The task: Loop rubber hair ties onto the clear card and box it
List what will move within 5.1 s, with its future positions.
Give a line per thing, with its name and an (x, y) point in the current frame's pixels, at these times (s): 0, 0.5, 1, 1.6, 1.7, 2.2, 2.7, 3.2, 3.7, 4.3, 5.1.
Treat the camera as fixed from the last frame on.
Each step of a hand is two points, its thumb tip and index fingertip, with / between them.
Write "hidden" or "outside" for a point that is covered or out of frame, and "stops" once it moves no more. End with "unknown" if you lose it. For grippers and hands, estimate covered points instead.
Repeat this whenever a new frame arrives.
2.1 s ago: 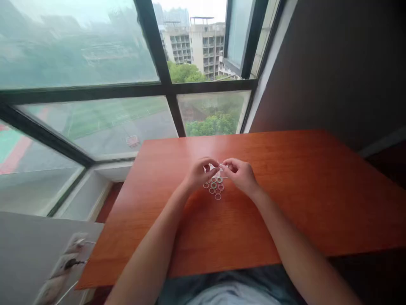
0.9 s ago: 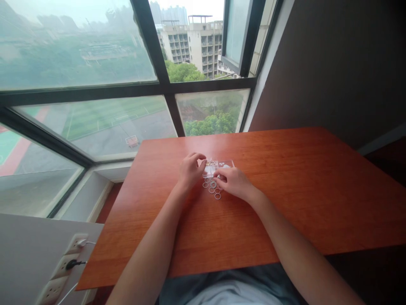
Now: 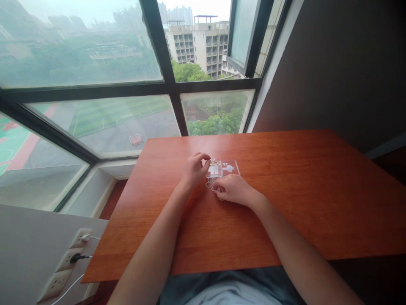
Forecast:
pale yellow hair tie: (214, 188) (220, 171) (222, 165) hidden hidden hidden hidden hidden hidden hidden hidden
pale hair tie: hidden hidden hidden hidden hidden hidden hidden (211, 185) (224, 166) (223, 165) hidden
left hand: (209, 161)/(211, 161) (215, 167)/(219, 165) (221, 167)/(222, 167) (210, 162)/(212, 162) (211, 162)/(212, 161) (211, 161)/(212, 160) (210, 161)/(212, 161) (211, 161)/(212, 161) (212, 162)/(214, 162) (220, 167)/(224, 167) (213, 161)/(214, 160)
right hand: (219, 190)/(218, 193) (224, 174)/(222, 174) (224, 170)/(224, 169) (221, 181)/(219, 182) (222, 182)/(220, 182) (220, 182)/(219, 182) (213, 185)/(216, 188) (214, 187)/(215, 188) (225, 169)/(225, 169) (225, 167)/(224, 169) (225, 178)/(225, 178)

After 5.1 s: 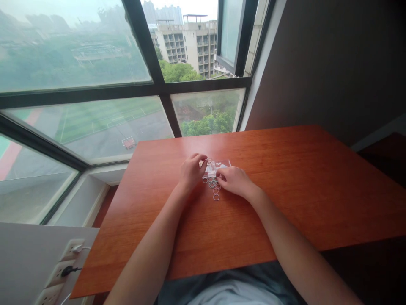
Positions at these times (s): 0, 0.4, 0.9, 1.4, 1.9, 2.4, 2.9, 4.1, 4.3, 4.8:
white hair tie: hidden hidden hidden hidden hidden (213, 182) (215, 170) (218, 165) hidden hidden
left hand: (206, 161)/(207, 160) (203, 162)/(206, 160) (203, 162)/(205, 160) (202, 163)/(205, 161) (202, 166)/(203, 160) (203, 166)/(205, 161) (203, 165)/(206, 159) (201, 164)/(203, 165) (201, 166)/(203, 166) (201, 168)/(203, 166)
right hand: (219, 178)/(219, 178) (222, 176)/(220, 176) (222, 177)/(219, 177) (222, 182)/(218, 184) (226, 179)/(222, 180) (217, 185)/(216, 186) (216, 175)/(215, 176) (221, 167)/(219, 168) (220, 168)/(219, 168) (220, 181)/(216, 181)

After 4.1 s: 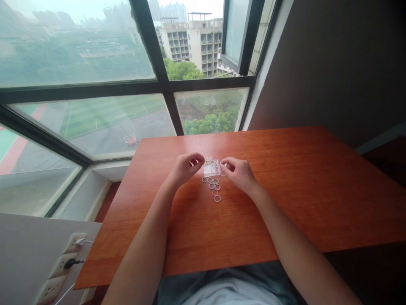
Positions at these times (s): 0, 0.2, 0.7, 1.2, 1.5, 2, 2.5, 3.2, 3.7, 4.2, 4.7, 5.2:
light blue hair tie: hidden hidden hidden (215, 180) (215, 178) (215, 170) (215, 167) hidden hidden hidden hidden hidden
light blue hair tie: hidden hidden hidden hidden hidden hidden hidden hidden hidden (215, 180) (216, 180) (215, 171)
left hand: (202, 162)/(204, 163) (203, 164)/(205, 165) (203, 167)/(205, 164) (203, 167)/(206, 165) (202, 166)/(205, 164) (203, 167)/(209, 163) (215, 168)/(216, 170) (205, 164)/(206, 165) (204, 165)/(206, 165) (204, 165)/(207, 165) (205, 166)/(207, 166) (208, 166)/(209, 166)
right hand: (222, 166)/(221, 166) (222, 167)/(221, 167) (221, 180)/(218, 179) (220, 183)/(218, 184) (219, 180)/(217, 180) (219, 174)/(218, 174) (219, 172)/(217, 171) (221, 171)/(219, 171) (220, 174)/(218, 174) (220, 182)/(220, 184) (220, 182)/(220, 184) (220, 174)/(218, 175)

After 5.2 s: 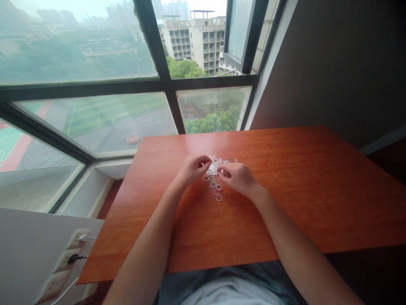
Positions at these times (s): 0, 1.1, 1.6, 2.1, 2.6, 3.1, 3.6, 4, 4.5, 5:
light green hair tie: hidden (213, 184) (213, 184) (213, 184) (212, 183) (214, 182) (214, 179) (213, 181) (216, 172) (218, 168)
left hand: (210, 165)/(211, 165) (210, 165)/(210, 167) (205, 165)/(207, 165) (205, 165)/(207, 165) (206, 165)/(208, 165) (206, 166)/(209, 165) (206, 166)/(208, 165) (206, 166)/(208, 165) (206, 165)/(209, 165) (218, 168)/(217, 171)
right hand: (221, 173)/(219, 174) (222, 171)/(220, 172) (220, 176)/(218, 175) (217, 185)/(217, 186) (218, 185)/(213, 186) (217, 186)/(218, 187) (217, 182)/(216, 183) (217, 185)/(217, 186) (218, 172)/(217, 173) (222, 167)/(220, 167)

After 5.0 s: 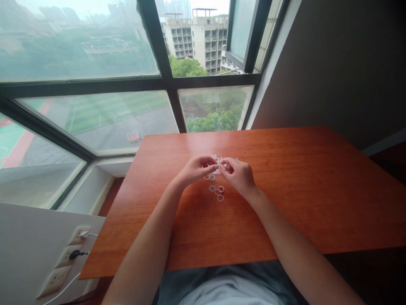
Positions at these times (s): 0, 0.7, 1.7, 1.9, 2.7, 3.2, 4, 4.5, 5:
light green hair tie: (212, 188) (212, 188) (213, 188) (213, 188) (219, 166) (216, 167) hidden hidden hidden
left hand: (219, 167)/(218, 170) (210, 165)/(210, 167) (206, 163)/(209, 163) (206, 164)/(209, 164) (220, 166)/(218, 168) (214, 164)/(214, 166) (206, 162)/(208, 162) stops
right hand: (223, 166)/(221, 166) (225, 164)/(224, 163) (215, 185)/(215, 187) (216, 185)/(216, 186) (223, 166)/(222, 165) (225, 163)/(224, 164) (219, 172)/(218, 172) (217, 179)/(217, 181) (219, 174)/(217, 175)

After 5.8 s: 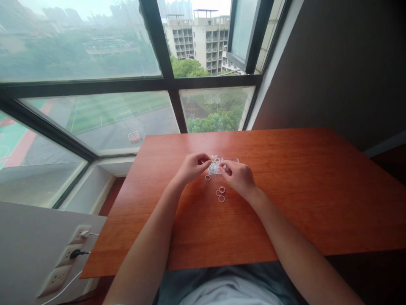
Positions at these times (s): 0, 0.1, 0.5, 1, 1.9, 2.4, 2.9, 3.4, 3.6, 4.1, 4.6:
light green hair tie: (207, 178) (207, 178) (207, 178) (207, 178) (213, 178) (216, 168) (212, 168) stops
right hand: (223, 168)/(220, 167) (224, 168)/(221, 166) (227, 167)/(225, 165) (218, 175)/(216, 175) (217, 181)/(217, 181) (220, 171)/(218, 173) (227, 165)/(226, 164) (229, 167)/(227, 165) (227, 169)/(226, 169) (225, 189)/(221, 190) (222, 185)/(221, 187)

